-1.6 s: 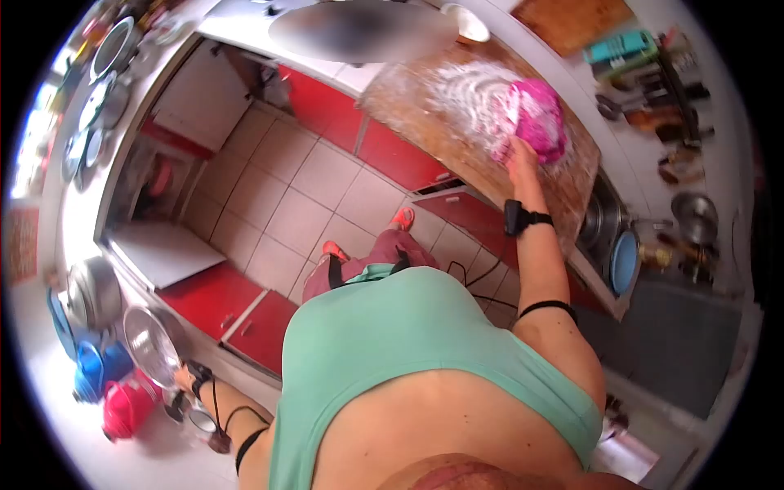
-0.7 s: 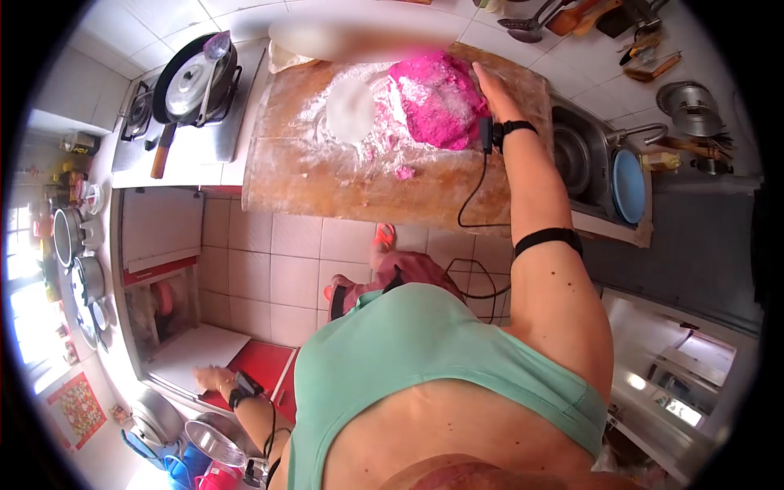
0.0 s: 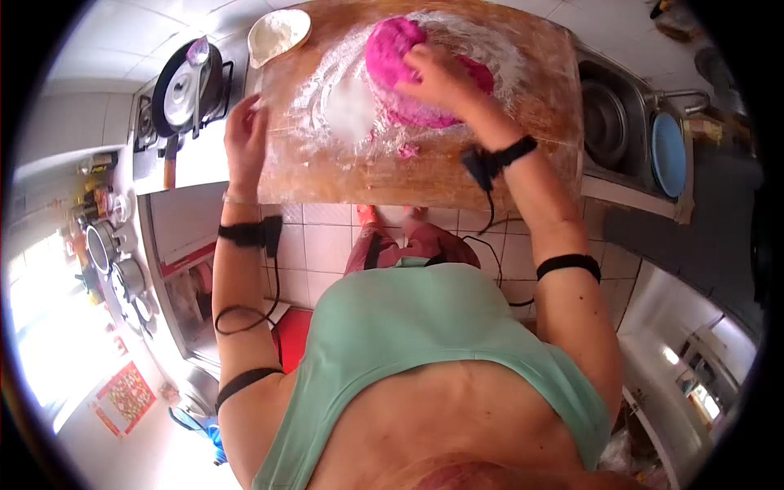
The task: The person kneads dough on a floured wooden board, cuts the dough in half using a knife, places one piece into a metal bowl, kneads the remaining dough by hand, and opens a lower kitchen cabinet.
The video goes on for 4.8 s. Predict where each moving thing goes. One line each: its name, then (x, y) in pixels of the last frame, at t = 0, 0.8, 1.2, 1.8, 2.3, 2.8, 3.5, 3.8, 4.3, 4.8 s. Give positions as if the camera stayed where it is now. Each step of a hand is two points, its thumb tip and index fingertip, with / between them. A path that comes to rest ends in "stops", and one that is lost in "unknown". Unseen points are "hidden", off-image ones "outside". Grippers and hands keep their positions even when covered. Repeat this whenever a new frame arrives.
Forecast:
pink dough: (416, 73) (388, 97) (384, 103) (388, 50) (377, 31) (377, 31) (377, 31) (377, 31) (377, 31) (370, 28)
white flour scoop: (278, 36) (278, 36) (278, 36) (278, 36) (278, 36) (278, 36) (287, 60) (284, 67) (277, 39) (275, 39)
left hand: (264, 111)/(260, 98) (361, 86)/(377, 58) (348, 116)/(359, 74) (344, 21)/(349, 11) (366, 192)/(387, 176) (329, 111)/(329, 89) (265, 80)/(270, 89) (262, 90)/(272, 98) (261, 58)/(272, 64) (265, 53)/(248, 40)
right hand: (399, 83)/(406, 68) (423, 84)/(419, 51) (424, 122)/(424, 89) (427, 22)/outside (404, 158)/(393, 137) (406, 107)/(404, 88) (306, 61)/(302, 56) (307, 58)/(295, 56) (435, 45)/(437, 32) (393, 25)/outside

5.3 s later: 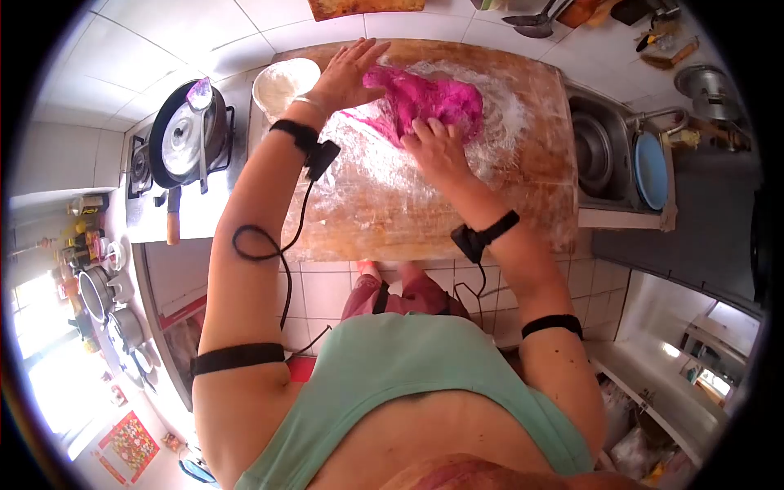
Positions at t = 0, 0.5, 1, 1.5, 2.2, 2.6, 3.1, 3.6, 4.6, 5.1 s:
pink dough: (423, 104) (404, 130) (398, 108) (401, 144) (405, 127) (409, 171) (409, 135) (406, 160) (412, 165) (402, 159)
left hand: (384, 85)/(388, 45) (376, 178)/(390, 139) (356, 112)/(368, 86) (380, 135)/(380, 106) (370, 128)/(382, 106) (384, 201)/(389, 138) (377, 136)/(382, 113) (385, 187)/(393, 135) (405, 209)/(424, 162) (366, 209)/(370, 160)
right hand: (417, 149)/(408, 139) (427, 153)/(418, 106) (435, 113)/(423, 90) (415, 152)/(422, 114) (439, 133)/(436, 111) (435, 196)/(434, 141) (446, 145)/(447, 116) (440, 171)/(438, 138) (483, 151)/(497, 147) outside

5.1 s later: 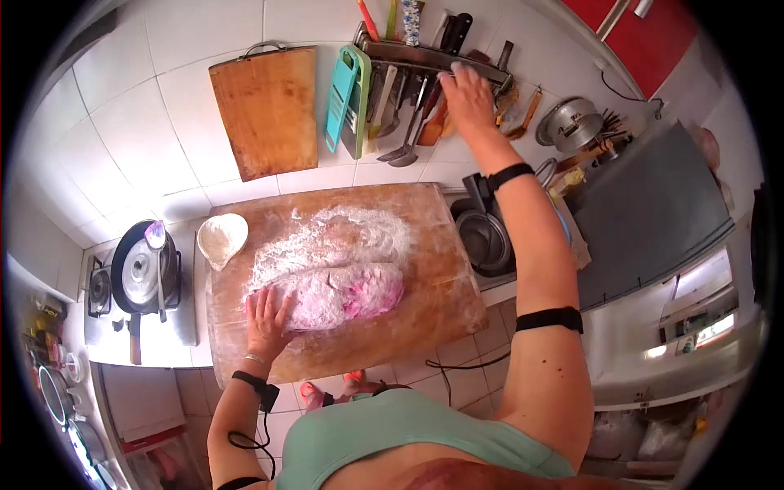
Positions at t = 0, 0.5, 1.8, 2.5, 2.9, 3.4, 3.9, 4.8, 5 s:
black-handled kitchen knife: (448, 56) (448, 56) (337, 296) (329, 300) (324, 288) (326, 304) (327, 304) (358, 361) (386, 361)
left hand: (296, 335)/(291, 294) (285, 333)/(265, 292) (254, 321)/(241, 300) (255, 332)/(242, 303) (258, 336)/(244, 304) (257, 337)/(244, 305) (259, 336)/(247, 304) (245, 316)/(235, 293) (235, 301)/(227, 285)
right hand: (448, 89)/(443, 77) (459, 45)/(451, 37) (347, 329)/(347, 338) (332, 329)/(345, 334) (326, 302)/(335, 322) (332, 315)/(341, 338) (323, 322)/(334, 338) (371, 393)/(379, 400) (398, 388)/(405, 400)

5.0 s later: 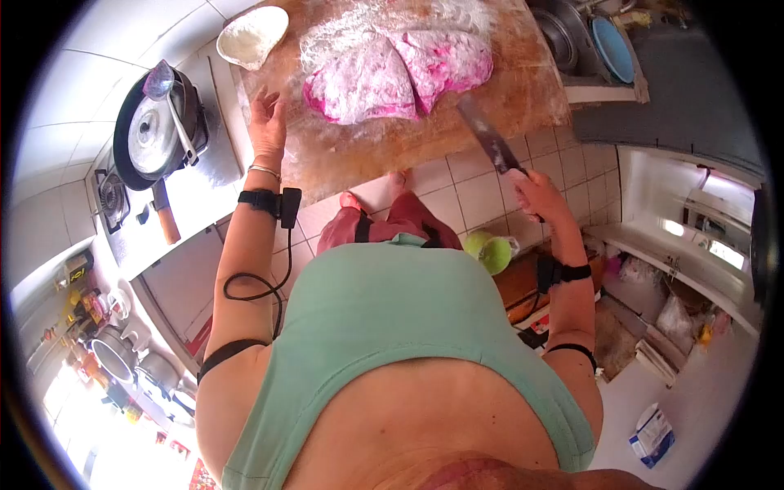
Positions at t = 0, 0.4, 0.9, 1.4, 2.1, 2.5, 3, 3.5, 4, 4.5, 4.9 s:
pink dough: (361, 82) (361, 82) (361, 82) (361, 82) (361, 82) (361, 82) (360, 86) (360, 87) (343, 76) (342, 87) (348, 86)
white flour scoop: (252, 36) (252, 36) (261, 36) (324, 29) (224, 155) (224, 148) (218, 149) stops
black-handled kitchen knife: (492, 141) (524, 58) (506, 28) (508, 35) (511, 46) stops
left hand: (285, 99)/(268, 87) (259, 66)/(254, 71) (259, 69)/(270, 65) (294, 64)/(312, 69) (218, 190)/(229, 188) (206, 180)/(208, 177) (227, 162)/(221, 171) (350, 119)/(330, 63) (321, 81)/(338, 76) (292, 86)/(282, 87) (322, 84)/(309, 74)
right hand: (512, 174)/(517, 189) (531, 83)/(541, 85) (508, 31)/(516, 28) (366, 6)/outside (364, 71)/(350, 67) (391, 69)/(379, 68) (393, 70)/(396, 38) (384, 90)/(351, 55) (308, 51)/(321, 42) (322, 88)/(316, 71) (349, 39)/(360, 52)

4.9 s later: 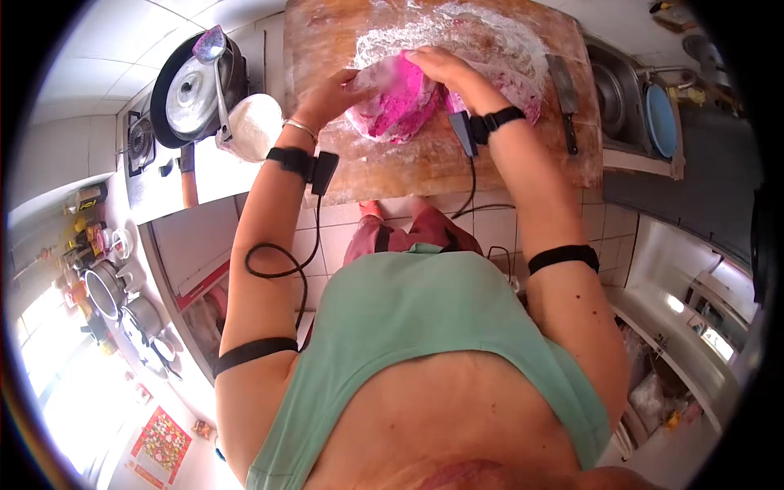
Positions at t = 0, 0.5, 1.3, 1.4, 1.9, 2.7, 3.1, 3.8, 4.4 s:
pink dough: (394, 98) (386, 115) (390, 81) (392, 69) (397, 103) (395, 74) (378, 85) (374, 83) (400, 69)
metal mixing bowl: (298, 434) (298, 434) (298, 434) (298, 434) (298, 434) (298, 434) (298, 434) (266, 383) (307, 243)
left hand: (370, 93)/(360, 78) (357, 115)/(353, 95) (355, 95)/(342, 77) (361, 99)/(349, 79) (360, 117)/(347, 86) (251, 309)/(254, 303) (308, 417)/(306, 393) (296, 377)/(295, 370) (302, 286)/(310, 279)
right hand: (407, 54)/(415, 70) (402, 113)/(396, 94) (414, 88)/(425, 62) (419, 90)/(431, 71) (390, 130)/(382, 74) (401, 96)/(390, 50) (383, 130)/(382, 70) (387, 107)/(364, 56) (414, 53)/(403, 59)

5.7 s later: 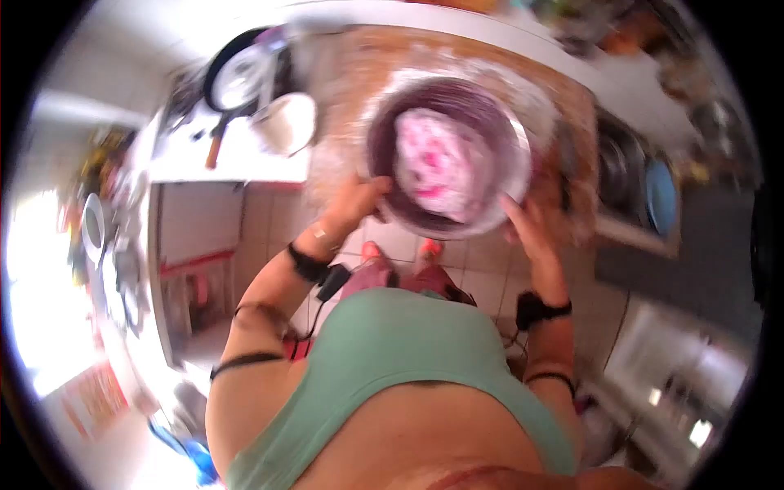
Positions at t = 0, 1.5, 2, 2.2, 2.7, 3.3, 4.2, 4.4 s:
pink dough: (437, 162) (268, 433) (264, 440) (257, 439) hidden hidden hidden hidden
pink dough piece: (493, 149) (493, 149) (493, 149) (493, 149) (505, 143) (480, 140) (476, 161) (468, 138)
metal mixing bowl: (447, 157) (262, 437) (260, 444) (251, 439) hidden hidden hidden hidden
left hand: (388, 179)/(391, 197) (283, 430)/(275, 425) (264, 432)/(263, 422) (237, 405)/(244, 398) (226, 233)/(232, 235) (452, 126)/(451, 115) (463, 188)/(482, 144) (458, 140)/(473, 112)
right hand: (502, 196)/(495, 200) (458, 144)/(452, 146) (445, 133)/(443, 135) (495, 112)/(490, 114) (550, 143)/(549, 149) (478, 155)/(478, 143) (486, 169)/(492, 140) (484, 136)/(481, 114)

